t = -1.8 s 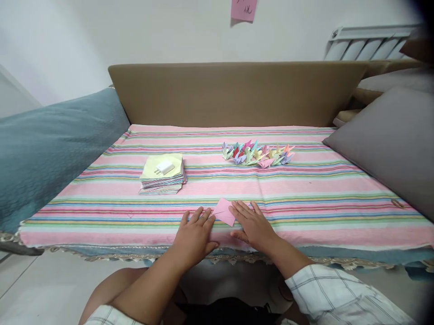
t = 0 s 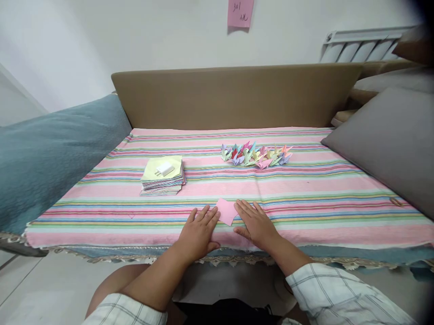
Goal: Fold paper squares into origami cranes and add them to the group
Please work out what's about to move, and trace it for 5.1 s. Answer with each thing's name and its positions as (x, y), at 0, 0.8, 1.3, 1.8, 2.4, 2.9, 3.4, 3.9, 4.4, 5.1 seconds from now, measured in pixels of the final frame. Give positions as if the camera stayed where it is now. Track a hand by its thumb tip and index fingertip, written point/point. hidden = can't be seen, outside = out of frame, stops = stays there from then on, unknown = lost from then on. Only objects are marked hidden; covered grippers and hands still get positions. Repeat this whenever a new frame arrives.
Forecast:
pink origami paper: (227, 212) (226, 211) (226, 210) (224, 211) (229, 208) (230, 206) (225, 203) (227, 208) (223, 205) (223, 205)
left hand: (219, 245)/(221, 214) (247, 237)/(240, 205) (235, 235)/(231, 204) (225, 232)/(217, 217) (233, 229)/(233, 214) (232, 224)/(233, 205) (224, 204)/(227, 194) (220, 206)/(213, 183) (215, 202)/(216, 190) (215, 206)/(219, 203)
right hand: (233, 229)/(234, 205) (237, 225)/(233, 205) (233, 225)/(233, 205) (233, 226)/(233, 204) (240, 214)/(236, 200) (238, 198)/(240, 200) (241, 200)/(239, 191) (234, 205)/(237, 194) (233, 207)/(229, 206) (232, 207)/(228, 202)

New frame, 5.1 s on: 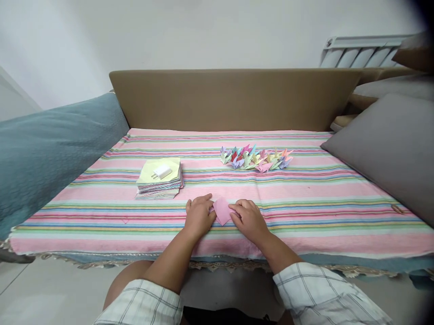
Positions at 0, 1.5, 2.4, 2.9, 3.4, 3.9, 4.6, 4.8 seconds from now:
pink origami paper: (222, 210) (226, 210) (232, 207) (233, 208) (232, 207) (229, 208) (223, 210) (224, 211)
left hand: (214, 211)/(218, 208) (225, 219)/(227, 210) (231, 215)/(233, 209) (234, 217)/(235, 210) (233, 217)/(229, 209) (218, 213)/(224, 211) (221, 229)/(218, 215) (231, 230)/(229, 212)
right hand: (232, 213)/(228, 207) (232, 214)/(229, 207) (244, 204)/(236, 204) (237, 205)/(237, 201) (239, 207)/(237, 204) (237, 205)/(236, 204) (233, 215)/(229, 212) (234, 213)/(230, 213)

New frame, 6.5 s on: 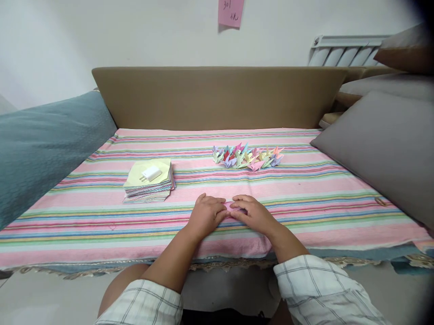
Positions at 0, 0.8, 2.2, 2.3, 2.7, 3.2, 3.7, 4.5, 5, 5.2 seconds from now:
pink origami paper: (229, 209) (227, 211) (229, 211) (229, 209) (225, 210) (219, 212) (217, 211) stops
left hand: (228, 213)/(228, 212) (222, 213)/(223, 213) (222, 214)/(222, 213) (222, 214)/(222, 214) (221, 213)/(220, 213) (213, 208)/(213, 206) (212, 207)/(210, 207) (205, 209)/(211, 210) (205, 207)/(212, 205) (205, 207)/(210, 203)
right hand: (232, 214)/(229, 207) (230, 212)/(230, 214) (245, 209)/(239, 211) (246, 206)/(239, 207) (229, 209)/(226, 201) (225, 212)/(219, 209) (224, 214)/(214, 208) (223, 212)/(219, 212) stops

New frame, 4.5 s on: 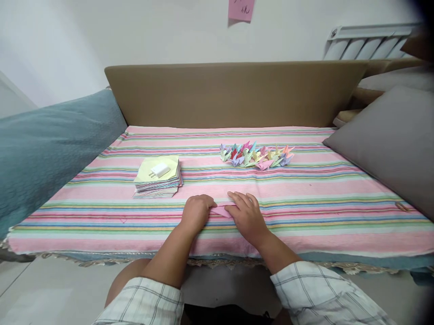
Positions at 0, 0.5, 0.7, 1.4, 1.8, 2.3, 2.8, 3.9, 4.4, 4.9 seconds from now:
pink origami paper: (221, 210) (221, 210) (221, 210) (225, 211) (225, 210) (223, 210) (223, 209) (236, 211) stops
left hand: (211, 206)/(217, 207) (212, 204)/(218, 203) (212, 204)/(217, 201) (218, 208)/(219, 209) (216, 210)/(217, 209) (210, 207)/(216, 205) (202, 209)/(209, 208) (235, 244)/(235, 213) stops
right hand: (230, 210)/(226, 210) (231, 210)/(225, 208) (232, 209)/(225, 208) (236, 207)/(231, 207) (236, 207)/(232, 208) (236, 208)/(232, 209) (236, 208)/(233, 211) (244, 207)/(242, 207) stops

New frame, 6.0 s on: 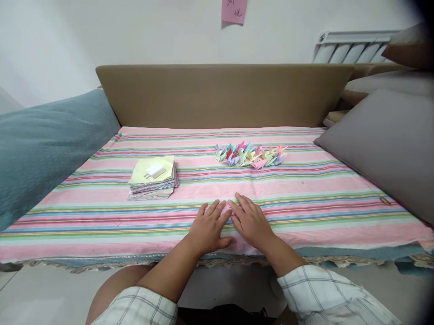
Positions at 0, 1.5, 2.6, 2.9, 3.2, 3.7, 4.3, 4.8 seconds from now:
pink origami paper: (227, 209) (231, 209) (217, 210) (216, 210) (221, 210) (225, 210) (239, 213) (230, 211)
left hand: (232, 241)/(232, 211) (232, 240)/(231, 212) (217, 245)/(214, 210) (217, 241)/(214, 206) (219, 250)/(225, 217) (218, 248)/(226, 218) (243, 244)/(240, 209) (238, 241)/(240, 209)
right hand: (234, 217)/(228, 203) (238, 217)/(236, 205) (218, 232)/(220, 207) (218, 231)/(220, 208) (221, 225)/(222, 205) (230, 228)/(234, 207) (240, 222)/(242, 205) (228, 223)/(234, 199)

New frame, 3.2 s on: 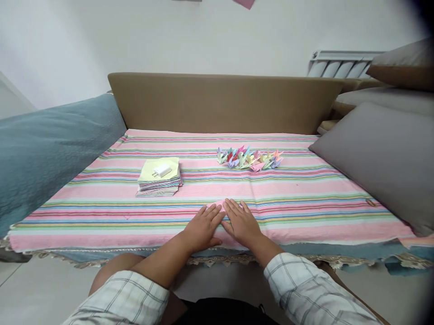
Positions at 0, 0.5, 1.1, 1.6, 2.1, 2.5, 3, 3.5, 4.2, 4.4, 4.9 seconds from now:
pink origami paper: (222, 207) (226, 207) (238, 210) (231, 209) (223, 207) (220, 207) (223, 207) (227, 207) (232, 207) (230, 206) (225, 206)
left hand: (220, 243)/(226, 214) (219, 241)/(226, 214) (242, 238)/(240, 207) (237, 235)/(239, 206) (222, 241)/(228, 211) (213, 234)/(213, 208) (235, 227)/(232, 202) (221, 238)/(226, 210) (224, 217)/(226, 212) (223, 213)/(225, 212) (223, 213)/(221, 213)
right hand: (222, 221)/(222, 203) (230, 223)/(234, 205) (239, 219)/(241, 203) (228, 219)/(234, 197) (224, 224)/(228, 204) (223, 222)/(229, 204) (229, 222)/(229, 204) (229, 221)/(238, 202) (235, 219)/(244, 197) (240, 213)/(237, 205) (228, 210)/(228, 211)

